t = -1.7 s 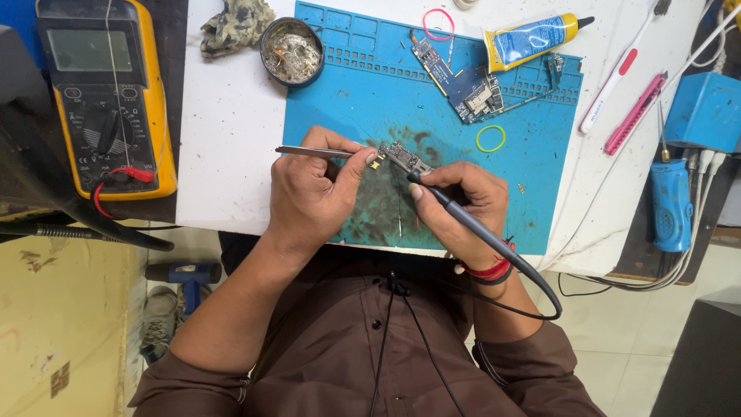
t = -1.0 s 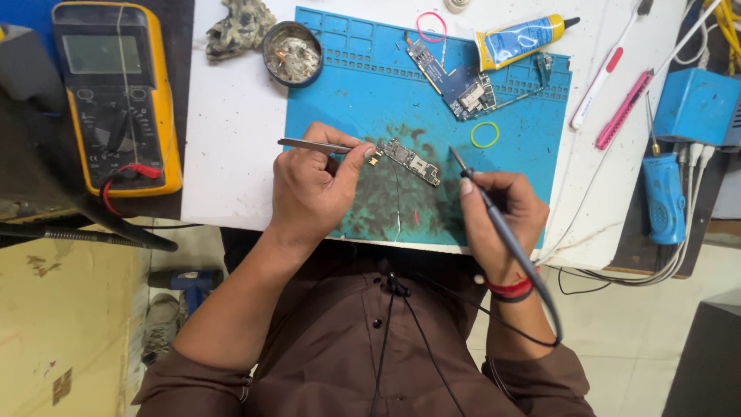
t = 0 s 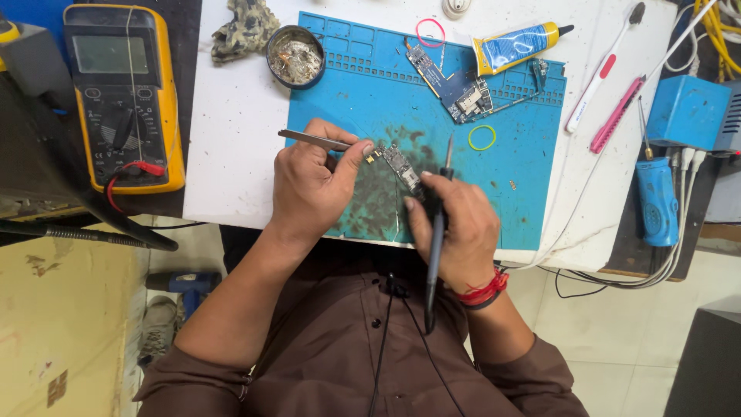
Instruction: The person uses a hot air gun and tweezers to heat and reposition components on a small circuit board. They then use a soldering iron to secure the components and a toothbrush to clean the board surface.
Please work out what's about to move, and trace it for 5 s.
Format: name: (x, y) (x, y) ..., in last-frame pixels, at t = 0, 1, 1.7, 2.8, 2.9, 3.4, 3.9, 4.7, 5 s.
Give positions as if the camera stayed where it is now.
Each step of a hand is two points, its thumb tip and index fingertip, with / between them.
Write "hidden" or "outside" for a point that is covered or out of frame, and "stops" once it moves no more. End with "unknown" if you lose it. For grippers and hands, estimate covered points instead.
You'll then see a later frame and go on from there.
grey soldering iron: (438, 232) (464, 215) (450, 208) stops
small narrow circuit board: (401, 169) (386, 175) stops
left hand: (367, 143)/(350, 147) (369, 137)/(358, 132) stops
right hand: (410, 201)/(426, 175) (429, 184)/(437, 164) (411, 179)/(420, 174) stops

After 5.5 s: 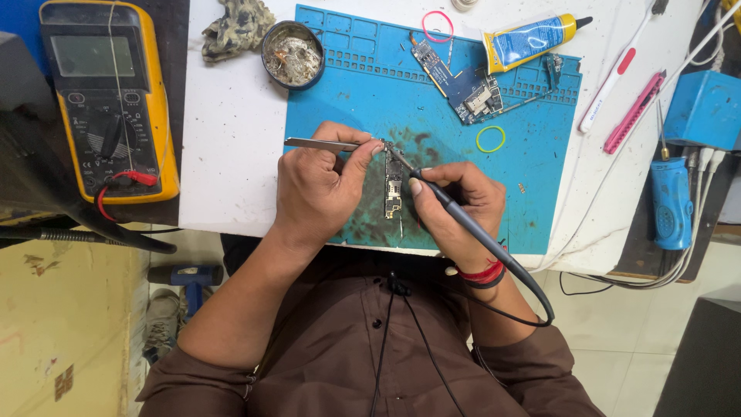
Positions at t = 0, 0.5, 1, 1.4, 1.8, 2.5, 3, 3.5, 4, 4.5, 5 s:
grey soldering iron: (457, 214) (457, 213) (458, 214) (458, 214) (460, 213) (467, 216) (467, 238) (416, 240) (457, 216) (458, 226) (459, 223)
small narrow circuit board: (393, 182) (393, 182) (393, 182) (393, 181) (395, 181) (395, 182) (395, 183) (396, 186) (408, 162) stops
right hand: (418, 181)/(427, 175) (417, 181)/(427, 175) (418, 181)/(427, 175) (419, 180)/(428, 176) (420, 180)/(429, 175) (428, 182)/(437, 176) (441, 195)/(445, 188) (386, 212)/(411, 181) (436, 174)/(449, 138) (418, 193)/(426, 183) (417, 189)/(425, 184)

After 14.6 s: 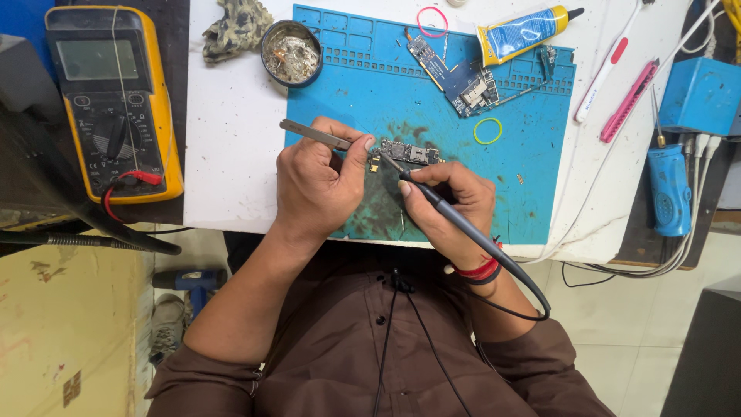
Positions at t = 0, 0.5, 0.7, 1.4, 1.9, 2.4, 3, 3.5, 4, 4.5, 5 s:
grey soldering iron: (449, 213) (448, 212) (447, 212) (448, 213) (464, 219) (454, 262) (468, 266) (438, 216) (474, 211) (460, 210) (460, 210)
right hand: (406, 183)/(416, 176) (406, 184)/(415, 175) (405, 183)/(414, 174) (405, 184)/(414, 176) (422, 186)/(432, 181) (419, 226)/(418, 214) (421, 218)/(418, 205) (417, 179)/(435, 156) (439, 175)/(445, 157) (415, 181)/(424, 174) (416, 180)/(425, 173)

